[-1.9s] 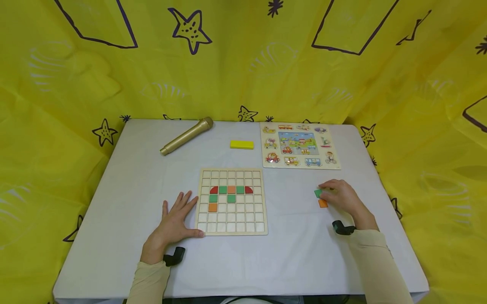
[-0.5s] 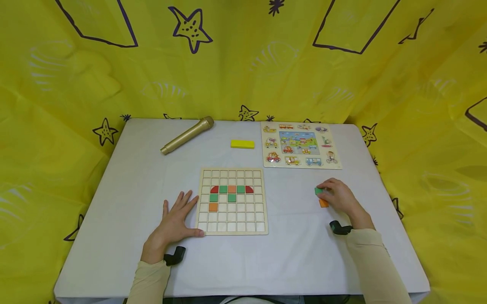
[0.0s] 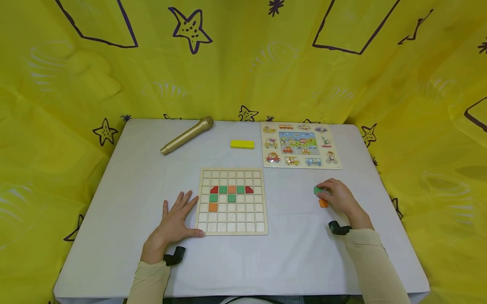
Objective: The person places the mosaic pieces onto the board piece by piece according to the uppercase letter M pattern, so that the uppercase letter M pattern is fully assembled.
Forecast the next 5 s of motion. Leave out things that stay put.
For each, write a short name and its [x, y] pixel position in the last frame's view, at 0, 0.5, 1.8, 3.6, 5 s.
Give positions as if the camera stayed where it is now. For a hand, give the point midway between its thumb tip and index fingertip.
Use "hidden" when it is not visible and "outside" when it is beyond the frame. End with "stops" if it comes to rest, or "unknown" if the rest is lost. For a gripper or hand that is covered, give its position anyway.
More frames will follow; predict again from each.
green square mosaic tile: [318, 191] [312, 188] [268, 187] [250, 198] [250, 198]
right hand: [321, 192] [316, 188] [270, 189] [252, 200] [274, 191]

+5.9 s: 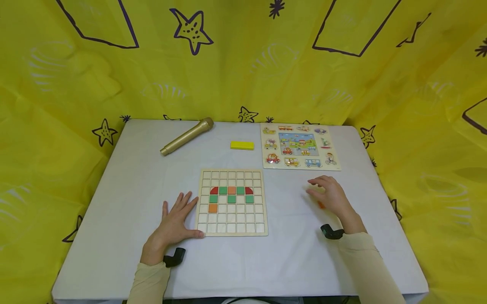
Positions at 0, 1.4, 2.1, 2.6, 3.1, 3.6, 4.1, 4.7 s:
orange square mosaic tile: [322, 205] [323, 204] [323, 204] [320, 202] [307, 196] [290, 194] [273, 196] [256, 206]
right hand: [312, 187] [328, 205] [326, 205] [324, 203] [311, 197] [293, 196] [276, 197] [258, 208]

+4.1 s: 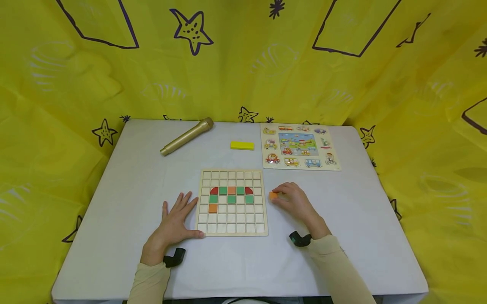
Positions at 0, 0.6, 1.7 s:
orange square mosaic tile: [273, 196] [256, 206] hidden
right hand: [276, 197] [258, 208] unknown

